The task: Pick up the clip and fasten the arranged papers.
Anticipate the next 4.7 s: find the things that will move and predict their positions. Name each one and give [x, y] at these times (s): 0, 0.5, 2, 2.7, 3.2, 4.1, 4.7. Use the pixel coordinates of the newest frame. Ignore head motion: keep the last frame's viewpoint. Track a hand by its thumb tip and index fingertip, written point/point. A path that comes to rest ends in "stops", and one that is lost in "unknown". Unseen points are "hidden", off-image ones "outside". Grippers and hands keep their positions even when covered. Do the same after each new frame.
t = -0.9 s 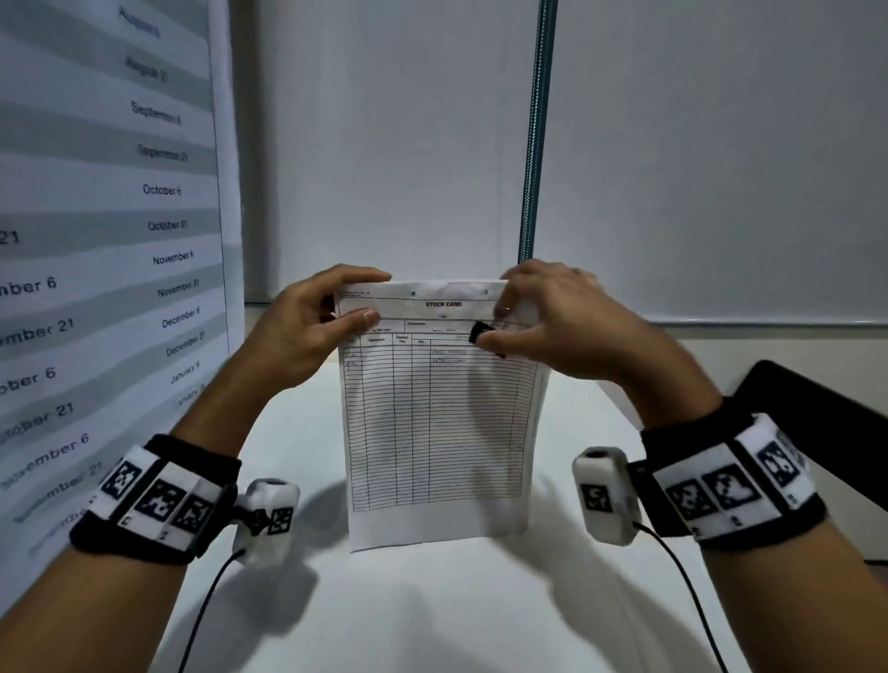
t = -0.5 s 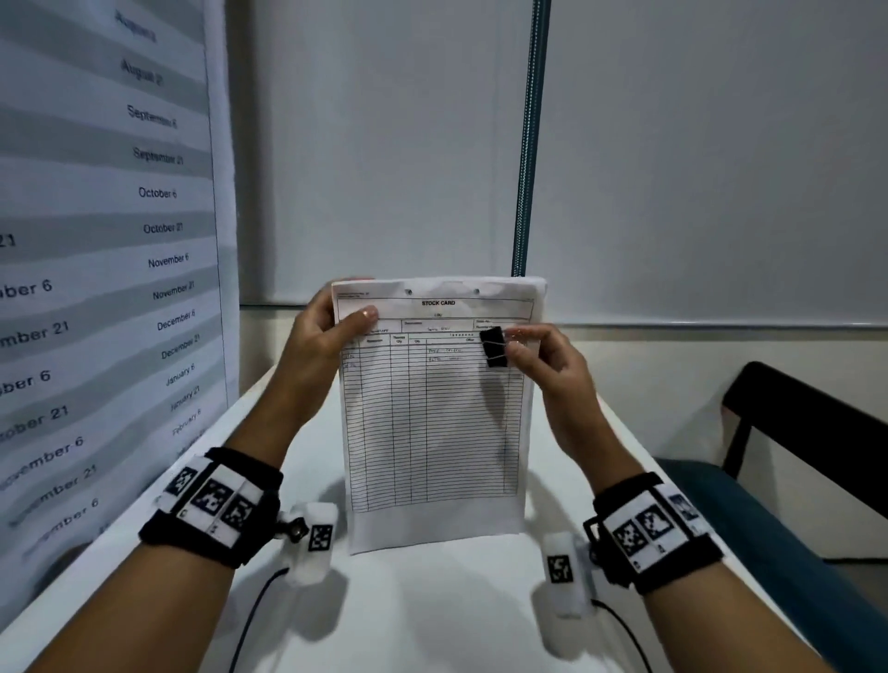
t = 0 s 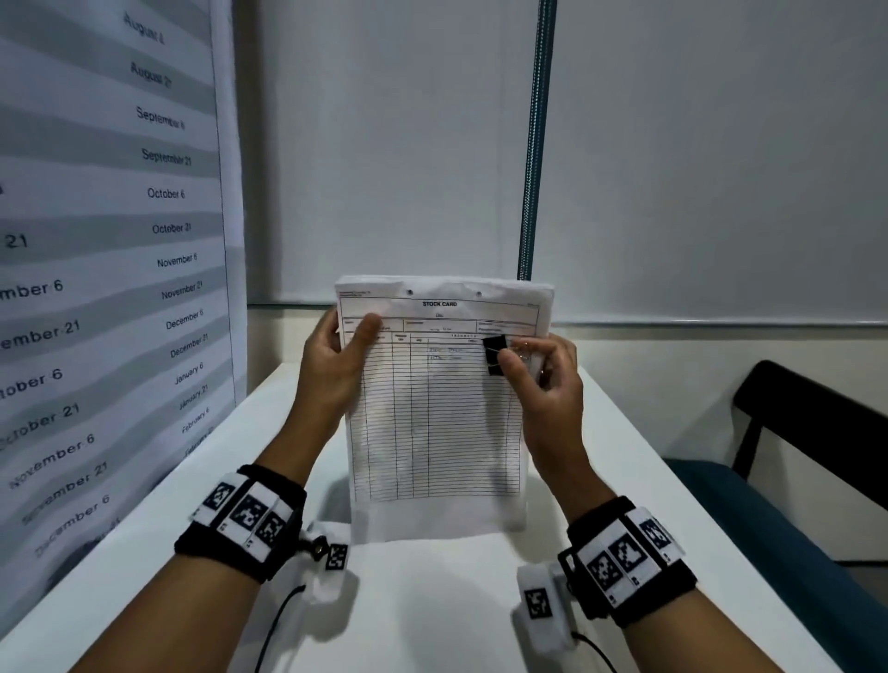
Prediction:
stack of stock card papers: [440, 409] [439, 411] [440, 411] [440, 412] [438, 394] [429, 418] [420, 424]
black binder clip: [495, 354] [487, 364] [495, 384] [493, 385] [485, 329] [507, 293] [355, 286]
left hand: [373, 311]/[369, 306] [366, 320]/[362, 321] [364, 327]/[367, 328] [357, 320]/[365, 310] [379, 305]/[368, 293] [353, 319]/[345, 296] [353, 309]/[348, 290]
right hand: [504, 354]/[511, 350] [495, 370]/[506, 357] [509, 383]/[508, 375] [509, 384]/[510, 372] [482, 342]/[499, 324] [511, 313]/[527, 280] [357, 269]/[356, 259]

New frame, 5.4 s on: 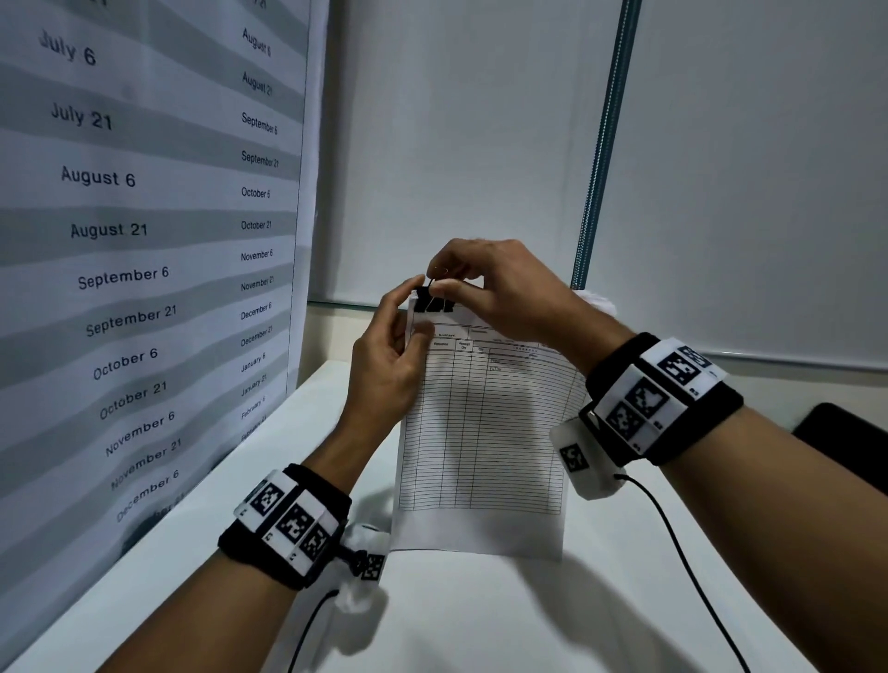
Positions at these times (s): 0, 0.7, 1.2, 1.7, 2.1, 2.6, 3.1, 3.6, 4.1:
stack of stock card papers: [490, 430] [488, 429] [489, 428] [492, 429] [495, 433] [484, 423] [505, 480] [479, 529] [486, 514]
black binder clip: [433, 300] [435, 300] [433, 299] [429, 297] [433, 299] [382, 282] [456, 325] [437, 439] [442, 435]
left hand: [432, 320]/[418, 276] [440, 273]/[432, 259] [431, 274]/[431, 266] [440, 340]/[419, 245] [446, 322]/[436, 329] [398, 292]/[401, 288] [446, 414]/[447, 410] [432, 486]/[402, 495] [447, 518]/[421, 503]
right hand: [431, 282]/[434, 276] [452, 304]/[458, 311] [453, 303]/[460, 312] [459, 300]/[468, 311] [462, 305]/[467, 315] [545, 321]/[621, 255] [577, 401]/[566, 400] [542, 515]/[556, 506] [539, 532]/[561, 533]

